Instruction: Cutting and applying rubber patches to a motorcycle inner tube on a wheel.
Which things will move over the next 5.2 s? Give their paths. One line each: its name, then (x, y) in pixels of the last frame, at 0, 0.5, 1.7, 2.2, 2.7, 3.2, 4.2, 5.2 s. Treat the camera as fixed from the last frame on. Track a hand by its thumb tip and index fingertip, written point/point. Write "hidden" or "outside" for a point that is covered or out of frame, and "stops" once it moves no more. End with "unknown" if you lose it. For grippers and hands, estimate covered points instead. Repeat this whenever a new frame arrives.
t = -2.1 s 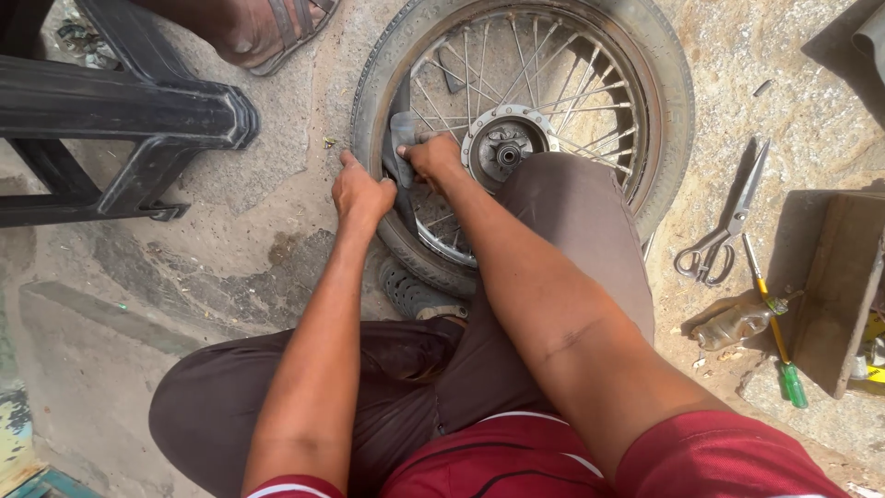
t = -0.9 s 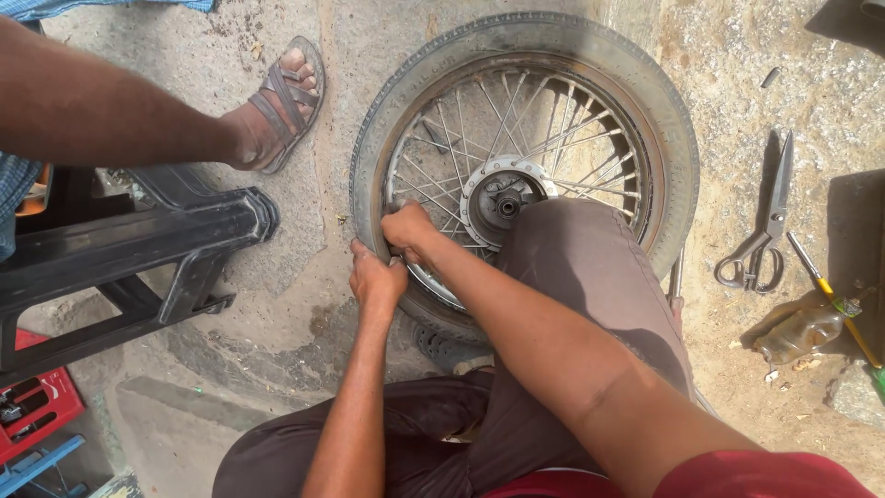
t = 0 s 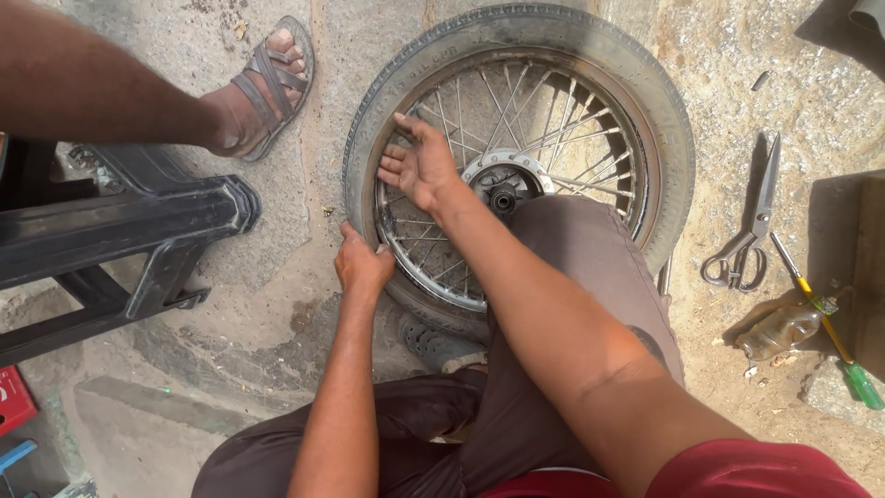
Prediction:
spoked motorcycle wheel with tire: (509, 188) (511, 187) (489, 163) (497, 166) (491, 167) (491, 169) (505, 183) (505, 183)
black inner tube: hidden hidden hidden hidden (364, 190) (371, 201) (419, 218) (419, 218)
large metal scissors: (755, 231) (755, 231) (755, 231) (755, 231) (755, 231) (755, 231) (755, 231) (858, 237)
large grey rubber sheet: (871, 17) (871, 17) (871, 17) (871, 17) (871, 17) (871, 17) outside (798, 61)
left hand: (383, 245)/(342, 222) (403, 239)/(343, 216) (383, 232)/(360, 238) (378, 229)/(325, 205) (372, 236)/(327, 209) (377, 236)/(327, 208) (380, 234)/(322, 224) (632, 30)/outside
right hand: (400, 116)/(384, 122) (392, 135)/(386, 134) (622, 113)/(675, 88) (410, 174)/(398, 170) (364, 215)/(373, 203) (382, 192)/(381, 192) outside (881, 175)/outside

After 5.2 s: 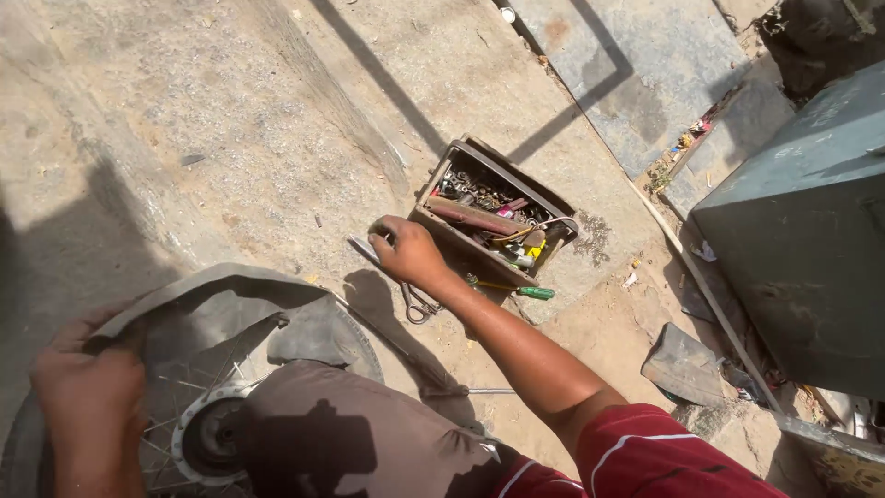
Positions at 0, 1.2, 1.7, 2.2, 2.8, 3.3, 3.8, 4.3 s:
large metal scissors: (398, 274) (298, 328) (150, 450) (122, 462) (116, 448) (101, 459) (186, 437) (237, 419)
large grey rubber sheet: (207, 288) (123, 384) (20, 414) outside outside outside outside outside
left hand: (138, 324)/(129, 308) (86, 462)/(26, 433) (11, 488)/outside outside outside outside outside outside
right hand: (369, 248)/(370, 239) (304, 345)/(317, 354) (175, 459)/outside outside outside/(141, 497) outside (255, 497)/(272, 442) (293, 481)/(302, 454)

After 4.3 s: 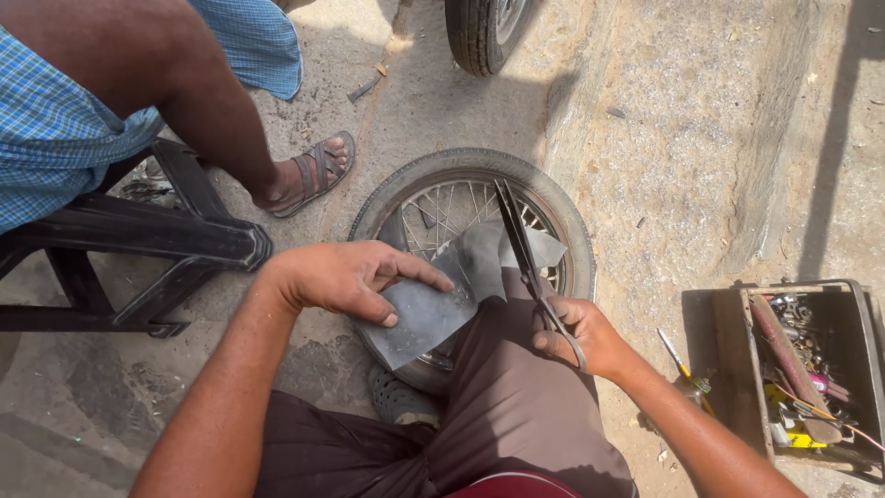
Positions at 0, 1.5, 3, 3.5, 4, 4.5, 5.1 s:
large metal scissors: (532, 279) (506, 277) (516, 290) (517, 288) (520, 300) (514, 289) (517, 289)
small grey rubber patch: (419, 313) (443, 235) (479, 283) (457, 268) (459, 249) (462, 254) (467, 257)
left hand: (392, 326)/(455, 290) (445, 255)/(462, 273) (464, 284)/(474, 279) (436, 263)/(442, 261) (444, 249)/(445, 230) (463, 269)/(454, 244) (466, 270)/(459, 246)
right hand: (532, 345)/(544, 339) (504, 345)/(519, 331) (521, 358)/(517, 332) (532, 367)/(554, 351) (512, 362)/(535, 365) (507, 354)/(525, 344) (504, 350)/(524, 345)

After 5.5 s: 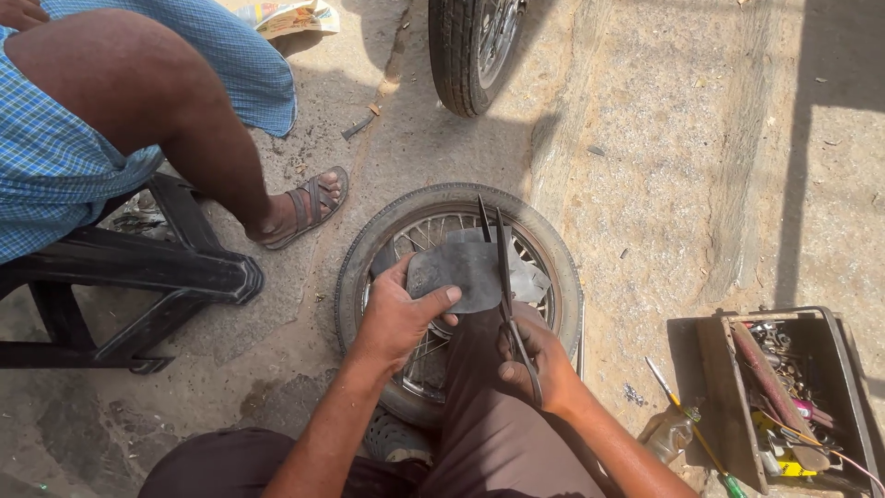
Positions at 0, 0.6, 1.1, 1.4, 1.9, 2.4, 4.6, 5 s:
large metal scissors: (506, 307) (516, 301) (531, 309) (622, 297) (635, 334) stops
large grey rubber sheet: (520, 271) (520, 271) (520, 271) (520, 271) (479, 252) (622, 213) (777, 236) (777, 236)
small grey rubber patch: (458, 277) (457, 271) (457, 258) (419, 261) (378, 327) (373, 310) hidden (394, 243)
left hand: (458, 290)/(453, 264) (445, 277)/(443, 249) (437, 258)/(432, 227) (405, 262)/(402, 235) (365, 315)/(368, 303) (357, 293)/(362, 288) (557, 206)/(572, 218) (299, 234)/(297, 225)
right hand: (500, 375)/(511, 357) (512, 376)/(534, 365) (531, 366)/(555, 374) (601, 323)/(624, 343) (483, 295)/(517, 251) (654, 229)/(662, 228) unknown

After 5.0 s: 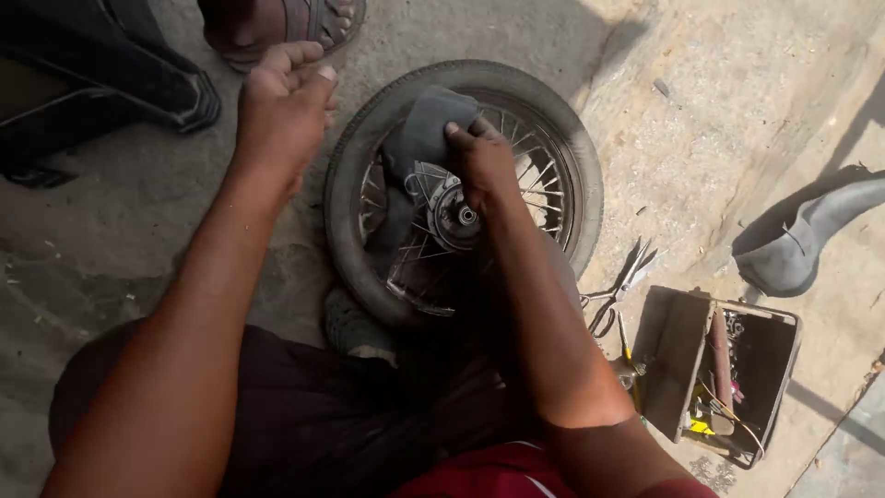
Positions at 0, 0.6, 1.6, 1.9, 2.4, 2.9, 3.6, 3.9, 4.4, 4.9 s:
black inner tube: (396, 210) (396, 210) (396, 210) (396, 210) (396, 210) (377, 213) hidden hidden hidden hidden
small grey rubber patch: (436, 125) (412, 139) (418, 206) (372, 206) hidden hidden (366, 246) (375, 214) (354, 207) (345, 211)
left hand: (333, 73)/(324, 55) (357, 215)/(318, 175) (350, 230)/(307, 186) (353, 232)/(309, 185) (357, 236)/(310, 188) (354, 243)/(309, 195) (353, 246)/(301, 204) (344, 242)/(308, 204) (335, 243)/(300, 206) (340, 245)/(300, 206)
right hand: (450, 124)/(444, 111) (425, 142)/(446, 102) (429, 186)/(419, 180) (383, 198)/(377, 178) (441, 160)/(444, 126) (361, 197)/(355, 157) (353, 230)/(334, 196) (388, 196)/(375, 177) (378, 199)/(379, 182) (371, 203)/(368, 192)

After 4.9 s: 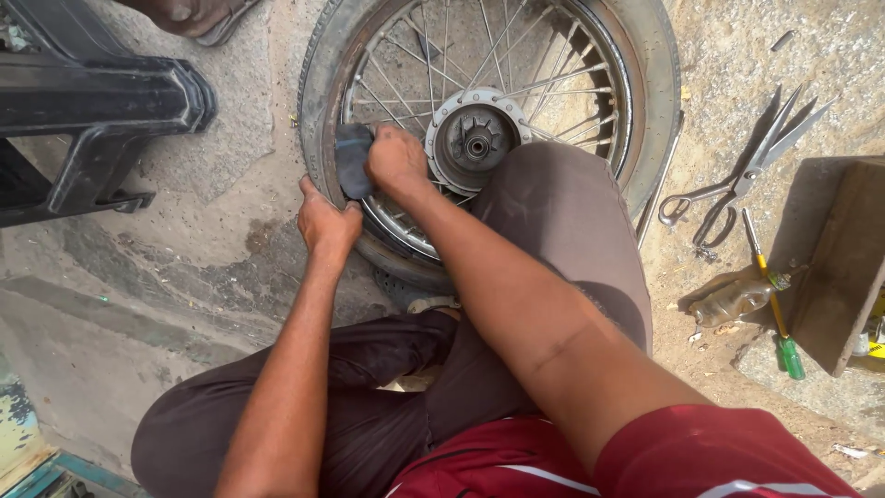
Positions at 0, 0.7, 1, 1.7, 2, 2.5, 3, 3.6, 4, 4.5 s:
small grey rubber patch: (354, 160) (342, 143) (347, 148) hidden hidden hidden hidden hidden hidden hidden
left hand: (353, 203)/(301, 174) (354, 200)/(304, 169) (357, 203)/(313, 175) (358, 201)/(315, 177) (352, 200)/(303, 173) (360, 202)/(305, 172) (366, 202)/(315, 172) (361, 205)/(307, 171) (362, 200)/(308, 172) (366, 187)/(315, 166)
right hand: (378, 144)/(374, 130) (347, 171)/(347, 143) (327, 183)/(327, 154) (296, 149)/(298, 169) (326, 94)/(340, 126) (350, 127)/(339, 133) (340, 162)/(328, 138) (339, 159)/(326, 147) (348, 154)/(348, 143) (361, 146)/(352, 118)

